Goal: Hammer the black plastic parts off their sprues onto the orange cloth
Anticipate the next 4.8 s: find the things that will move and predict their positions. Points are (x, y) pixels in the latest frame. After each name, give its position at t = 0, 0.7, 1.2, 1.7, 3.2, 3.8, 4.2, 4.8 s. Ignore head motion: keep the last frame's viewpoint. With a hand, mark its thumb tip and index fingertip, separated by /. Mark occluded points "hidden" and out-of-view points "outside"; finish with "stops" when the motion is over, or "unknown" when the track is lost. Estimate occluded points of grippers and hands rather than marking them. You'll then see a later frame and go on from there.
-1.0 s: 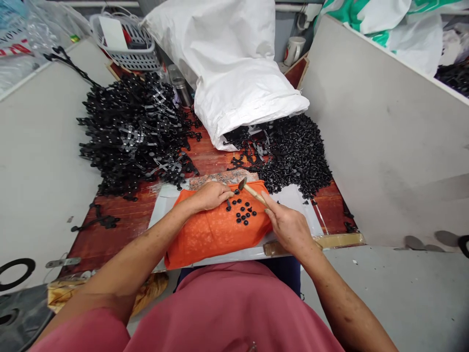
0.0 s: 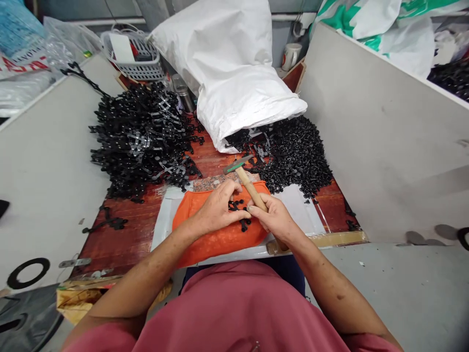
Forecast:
small wooden-handled hammer: (249, 187) (265, 201) (280, 211) (276, 210) (293, 216) stops
black plastic sprue: (237, 210) (220, 209) (229, 209) (229, 212) hidden hidden hidden hidden
black plastic sprue: hidden hidden hidden hidden hidden (246, 158) (228, 173) (231, 228)
left hand: (250, 212)/(241, 195) (223, 197)/(225, 189) (227, 198)/(231, 199) (228, 199)/(230, 197) (77, 96)/(42, 56) (243, 166)/(246, 167) (229, 164)/(233, 161) (232, 221)/(229, 232)
right hand: (247, 206)/(248, 207) (258, 221)/(255, 216) (279, 231)/(276, 220) (282, 228)/(276, 214) (300, 229)/(295, 213) (297, 230)/(290, 216) stops

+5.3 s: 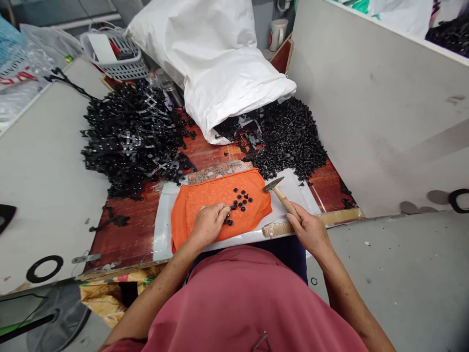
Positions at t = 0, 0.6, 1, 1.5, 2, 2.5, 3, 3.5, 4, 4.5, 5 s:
small wooden-handled hammer: (284, 200) (285, 201) (285, 201) (283, 201) (257, 211) (255, 217) (254, 214) (251, 218) (272, 214) (272, 216) (255, 205)
black plastic sprue: (228, 215) (227, 215) (226, 215) (227, 214) (227, 214) (226, 216) (218, 218) (217, 210) (228, 212) stops
left hand: (228, 208)/(227, 218) (227, 209)/(226, 219) (226, 208)/(225, 218) (228, 209)/(225, 217) (229, 209)/(224, 216) (227, 210)/(224, 217) (200, 208)/(199, 208) (220, 211)/(217, 215) (226, 202)/(221, 216) (230, 204)/(225, 215) (232, 206)/(228, 215)
right hand: (290, 214)/(286, 201) (289, 214)/(286, 202) (289, 214)/(286, 202) (290, 213)/(285, 201) (270, 225)/(260, 205) (269, 228)/(259, 210) (269, 228)/(259, 209) (265, 231)/(256, 213) (283, 230)/(276, 211) (281, 230)/(275, 212) (268, 221)/(260, 201)

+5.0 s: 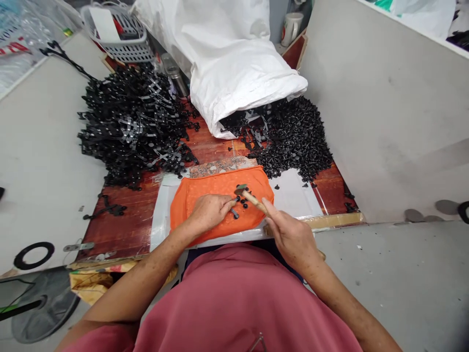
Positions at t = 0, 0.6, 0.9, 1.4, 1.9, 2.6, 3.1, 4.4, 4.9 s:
small wooden-handled hammer: (258, 203) (257, 205) (262, 201) (260, 202) (258, 201) (253, 192) (269, 200) (278, 218) (279, 216)
black plastic sprue: (232, 208) (232, 209) (232, 209) (233, 210) (226, 208) (235, 221) (254, 228) (241, 216) (240, 216)
left hand: (234, 202)/(229, 211) (232, 203)/(227, 214) (232, 204)/(226, 214) (232, 203)/(224, 215) (226, 200)/(216, 212) (235, 210)/(232, 224) (255, 220)/(251, 235) (241, 210)/(234, 221) (242, 210)/(233, 221)
right hand: (271, 220)/(263, 199) (273, 218)/(264, 199) (272, 219)/(264, 198) (271, 217)/(264, 197) (270, 216)/(263, 198) (251, 212)/(248, 207) (262, 223)/(261, 222) (287, 235)/(282, 216) (289, 234)/(283, 213)

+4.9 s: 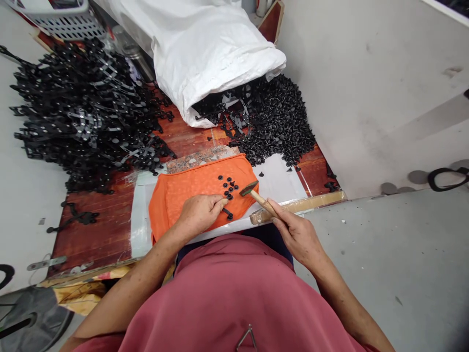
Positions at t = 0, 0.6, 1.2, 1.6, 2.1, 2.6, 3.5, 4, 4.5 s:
small wooden-handled hammer: (264, 203) (247, 206) (242, 189) (255, 188) (265, 200) (261, 201) (245, 199) (259, 194) (289, 183)
black plastic sprue: (225, 208) (225, 208) (222, 213) (224, 195) (217, 204) (222, 204) (220, 201) (205, 196) hidden
left hand: (226, 201)/(218, 213) (226, 202)/(221, 213) (230, 208)/(220, 195) (223, 196)/(219, 180) (213, 192)/(216, 193) (220, 193)/(222, 194) (218, 194)/(221, 192) (203, 186)/(204, 183) (146, 122)/(148, 121)
right hand: (275, 220)/(268, 199) (265, 219)/(255, 201) (240, 211)/(242, 212) (237, 212)/(240, 212) (263, 215)/(258, 208) (260, 218)/(256, 209) (260, 213)/(251, 195) (268, 211)/(261, 190) (293, 198)/(290, 182)

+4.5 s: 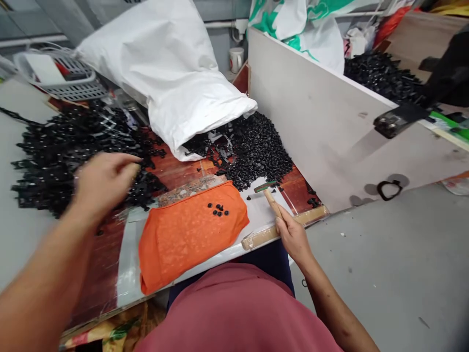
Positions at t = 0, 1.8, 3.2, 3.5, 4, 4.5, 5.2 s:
small wooden-handled hammer: (273, 203) (272, 203) (257, 214) (257, 214) (257, 214) (254, 215) (228, 207)
black plastic sprue: hidden (198, 222) (204, 210) (204, 209) (205, 210) stops
left hand: (139, 166)/(142, 164) (197, 221)/(206, 210) (201, 201)/(204, 207) (201, 200)/(204, 206) stops
right hand: (278, 218)/(275, 202) (273, 218)/(269, 209) (260, 229)/(257, 225) (260, 229)/(257, 226) (260, 229)/(257, 227) (260, 228)/(255, 222) (240, 218)/(232, 202)

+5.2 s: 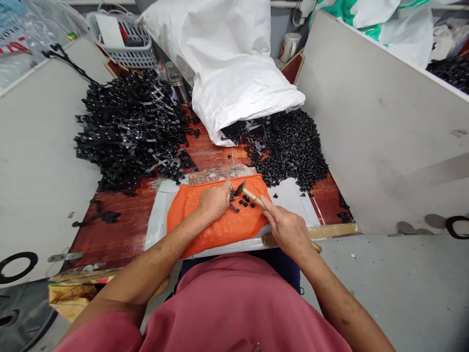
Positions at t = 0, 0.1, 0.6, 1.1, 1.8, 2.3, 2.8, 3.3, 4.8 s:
small wooden-handled hammer: (258, 200) (263, 196) (256, 201) (262, 198) (277, 210) (261, 211) (269, 202) (274, 209) (260, 211)
black plastic sprue: (232, 199) (233, 201) (229, 201) (227, 197) (226, 193) stops
left hand: (229, 190)/(231, 191) (229, 191)/(231, 191) (229, 191)/(232, 184) (230, 202)/(231, 205) (233, 199)/(231, 200) stops
right hand: (268, 214)/(262, 196) (270, 212)/(265, 193) (264, 213)/(258, 198) (272, 210)/(265, 194) (286, 226)/(281, 209) (273, 225)/(266, 205) (277, 220)/(273, 198) (283, 225)/(278, 206) (274, 226)/(268, 205)

